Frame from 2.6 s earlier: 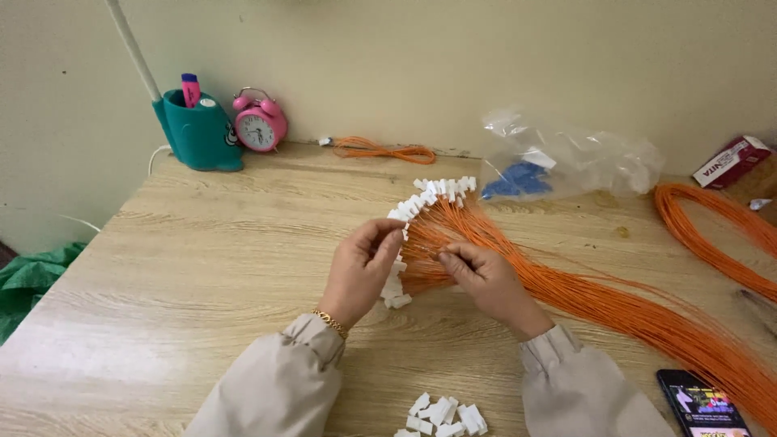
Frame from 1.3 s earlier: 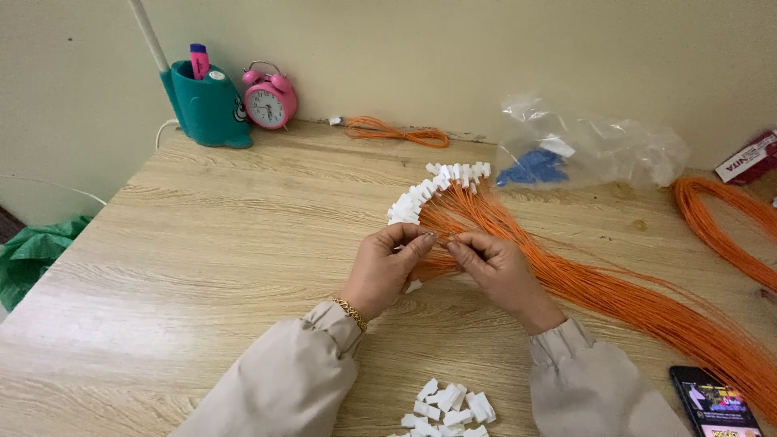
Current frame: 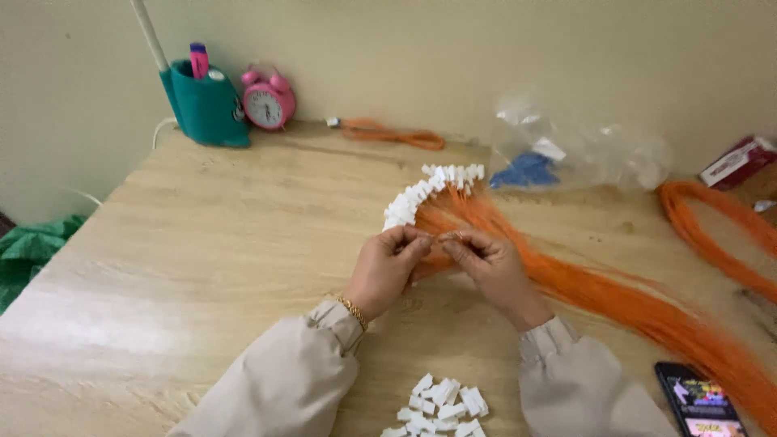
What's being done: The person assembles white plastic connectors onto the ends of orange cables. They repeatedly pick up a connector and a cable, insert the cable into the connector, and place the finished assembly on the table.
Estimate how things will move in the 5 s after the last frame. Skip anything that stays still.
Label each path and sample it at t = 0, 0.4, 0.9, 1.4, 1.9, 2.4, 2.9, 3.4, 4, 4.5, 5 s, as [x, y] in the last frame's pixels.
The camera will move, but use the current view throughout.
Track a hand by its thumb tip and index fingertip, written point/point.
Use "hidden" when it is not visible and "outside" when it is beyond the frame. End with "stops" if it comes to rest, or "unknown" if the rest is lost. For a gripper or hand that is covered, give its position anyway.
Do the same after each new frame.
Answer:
white plastic connector: [422, 384] [422, 384] [422, 384] [422, 384] [419, 364] [418, 233] [426, 230] stops
left hand: [426, 243]/[429, 246] [429, 245]/[432, 246] [426, 249]/[425, 253] [423, 347]/[429, 322] [417, 373]/[425, 368] [415, 234]/[416, 217] [422, 232]/[420, 220] [426, 234]/[422, 223] stops

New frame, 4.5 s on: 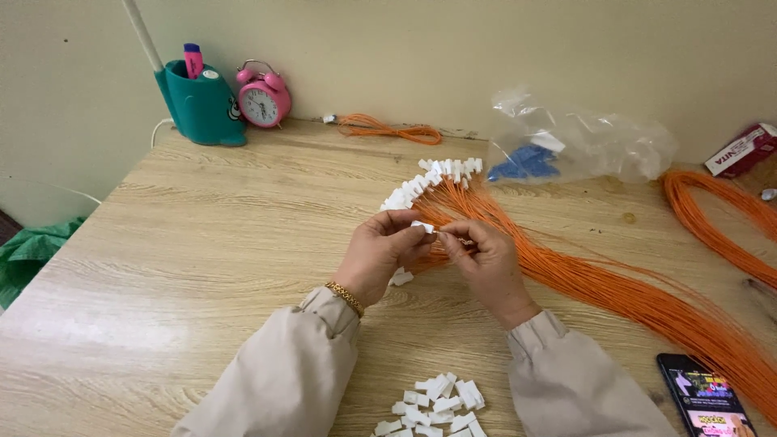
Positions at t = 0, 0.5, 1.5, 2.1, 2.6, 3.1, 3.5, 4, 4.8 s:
white plastic connector: hidden hidden hidden hidden hidden hidden hidden [443, 379] [407, 267]
left hand: [423, 231]/[420, 219] [423, 228]/[421, 217] [427, 227]/[428, 220] [428, 225]/[426, 204] [428, 224]/[431, 220] [428, 224]/[430, 229] [436, 226]/[431, 239] [446, 395]/[451, 364] [412, 274]/[418, 257]
right hand: [442, 234]/[440, 230] [443, 236]/[442, 230] [444, 236]/[438, 241] [445, 233]/[432, 235] [446, 234]/[434, 225] [436, 238]/[434, 223] [438, 231]/[437, 225] [453, 222]/[451, 221] [453, 224]/[446, 225]

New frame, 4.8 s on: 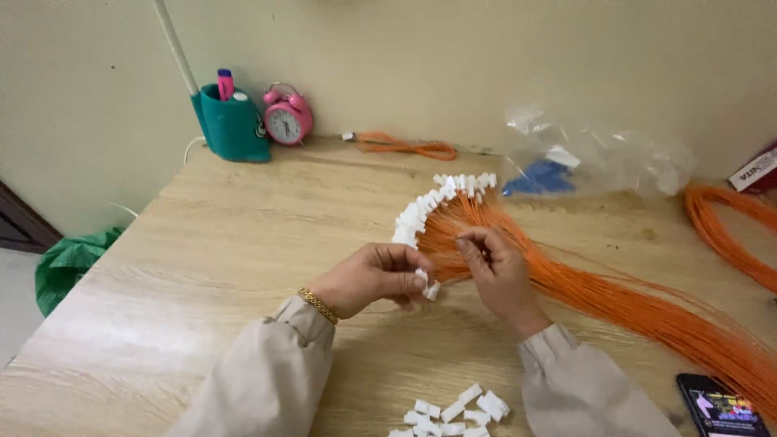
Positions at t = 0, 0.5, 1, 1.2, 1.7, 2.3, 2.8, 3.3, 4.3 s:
white plastic connector: [421, 278] [434, 238] [438, 239] [439, 239] [440, 241] [438, 243] [429, 241] [434, 242] [441, 243]
white plastic connector: [433, 291] [459, 300] stops
left hand: [425, 285]/[432, 269] [431, 238]/[435, 226] [431, 236]/[433, 225] [431, 236]/[434, 225] [435, 238]/[437, 228] [432, 242]/[439, 229] [419, 241]/[432, 231] [425, 243]/[436, 232] [434, 243]/[440, 230]
right hand: [466, 238]/[459, 238] [462, 244]/[458, 245] [460, 244]/[457, 245] [457, 247]/[454, 247] stops

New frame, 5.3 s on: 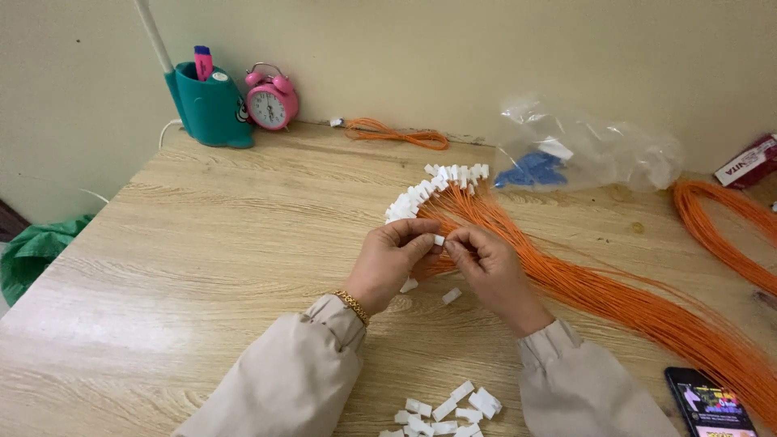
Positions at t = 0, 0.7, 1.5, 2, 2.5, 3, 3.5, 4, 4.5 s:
white plastic connector: [438, 240] hidden hidden hidden [421, 248] hidden hidden hidden hidden
white plastic connector: [452, 295] [452, 295] [452, 295] [452, 295] hidden hidden hidden [422, 229] [426, 228]
left hand: [434, 239]/[440, 226] [460, 247]/[462, 226] [442, 234]/[444, 233] [458, 263]/[442, 242] [451, 300]/[450, 299] [435, 235]/[439, 229] [433, 232]/[438, 235] [416, 224]/[424, 214] [419, 219]/[424, 212]
right hand: [449, 241]/[443, 251] [450, 239]/[432, 236] [455, 236]/[448, 227] [465, 224]/[459, 224] [464, 226]/[458, 222] [458, 231]/[455, 226] [451, 240]/[448, 238] stops

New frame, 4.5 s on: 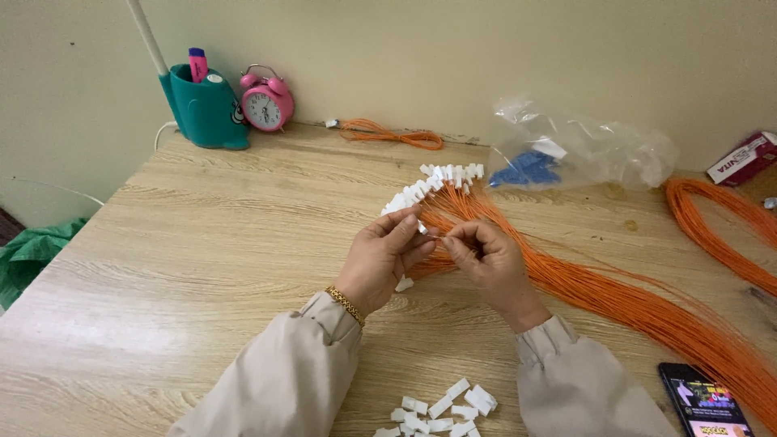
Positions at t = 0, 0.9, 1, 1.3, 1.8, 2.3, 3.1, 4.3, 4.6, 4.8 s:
white plastic connector: [421, 227] [424, 232] [424, 231] [424, 234] [422, 233] [426, 234] [429, 237] [430, 238] [440, 224] [443, 213]
left hand: [414, 218]/[419, 212] [419, 217]/[419, 226] [419, 217]/[419, 227] [420, 217]/[419, 228] [418, 215]/[417, 227] [423, 218]/[420, 231] [425, 221]/[420, 232] [424, 220]/[421, 231] [430, 219]/[409, 213] [468, 318]/[458, 300]
right hand: [446, 241]/[446, 240] [446, 240]/[447, 238] [447, 239]/[447, 237] [447, 237]/[448, 234] [443, 241]/[446, 238] [442, 242]/[445, 240] [445, 243]/[443, 244] [441, 240]/[438, 247] [457, 226]/[451, 222] [468, 219]/[462, 215]

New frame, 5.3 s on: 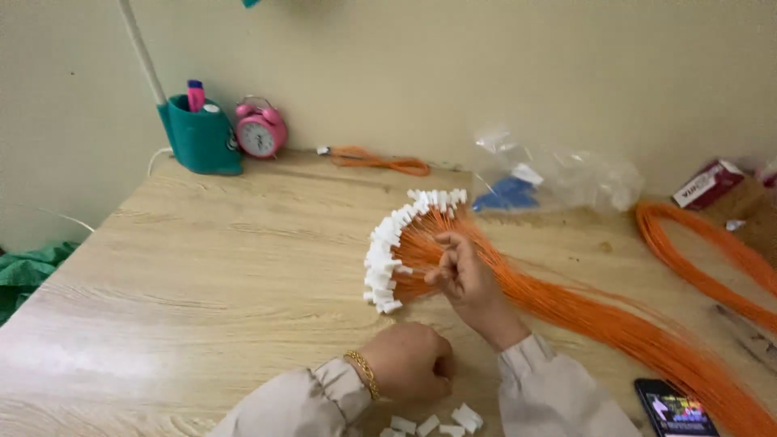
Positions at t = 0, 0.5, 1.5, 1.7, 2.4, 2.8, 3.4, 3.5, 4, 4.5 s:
left hand: [442, 386]/[441, 382] [422, 275]/[425, 260] [401, 269]/[407, 252] [402, 266]/[415, 256] [395, 257]/[410, 258] [396, 258]/[411, 258] [398, 258]/[409, 259] [398, 258]/[409, 259] [396, 258]/[408, 259] [404, 257]/[411, 260]
right hand: [429, 269]/[433, 242] [425, 273]/[413, 286] [430, 264]/[424, 259] [429, 264]/[424, 257] [426, 269]/[424, 263] [425, 270]/[422, 265] [422, 270]/[420, 263] [425, 269]/[420, 260] [428, 268]/[425, 268] [427, 271]/[422, 275]

